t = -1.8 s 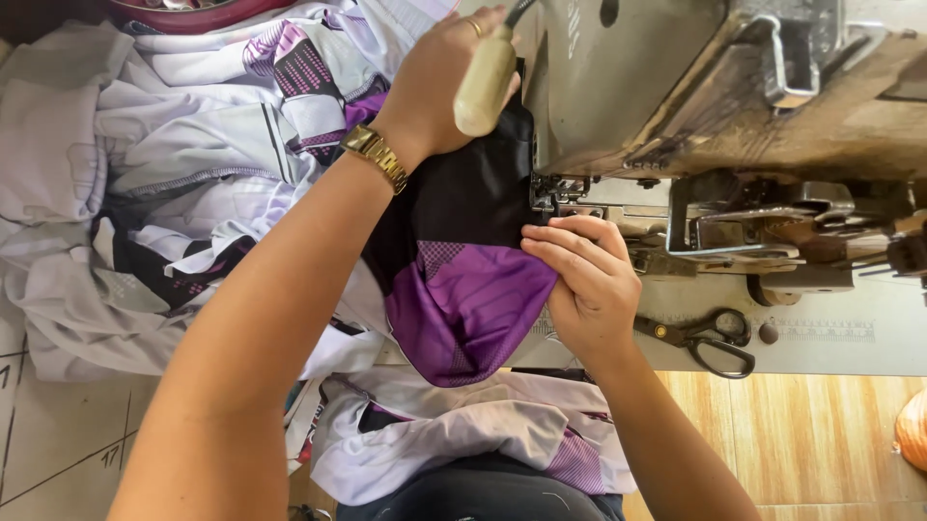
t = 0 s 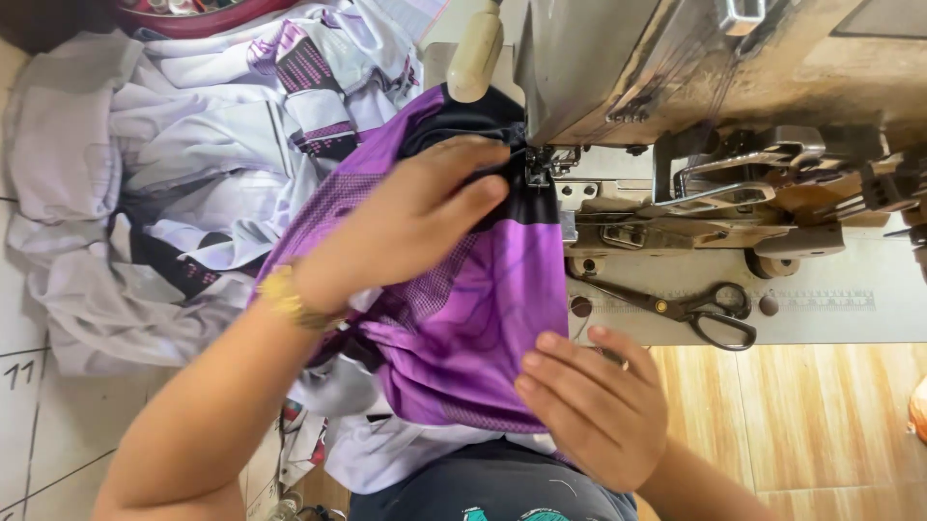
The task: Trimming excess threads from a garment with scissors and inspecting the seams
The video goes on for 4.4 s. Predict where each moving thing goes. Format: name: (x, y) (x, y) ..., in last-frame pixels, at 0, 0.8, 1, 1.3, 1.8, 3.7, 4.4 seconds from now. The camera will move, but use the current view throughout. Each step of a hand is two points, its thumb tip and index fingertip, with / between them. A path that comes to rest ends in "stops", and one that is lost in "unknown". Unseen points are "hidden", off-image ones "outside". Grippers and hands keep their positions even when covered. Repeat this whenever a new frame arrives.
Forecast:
purple and black jersey: (461, 282) (459, 237) (457, 232) (451, 227) (449, 219) (430, 295) (459, 236)
left hand: (488, 183)/(511, 159) (507, 110)/(514, 86) (514, 103)/(519, 54) (534, 124)/(513, 27) (494, 68)/(467, 64) (232, 488)/(223, 449) (509, 118)/(510, 104)
right hand: (528, 387)/(518, 380) (567, 315)/(521, 312) (553, 296)/(520, 290) (561, 264)/(519, 261) (552, 227)/(517, 225) (507, 378)/(492, 360) (558, 337)/(521, 326)

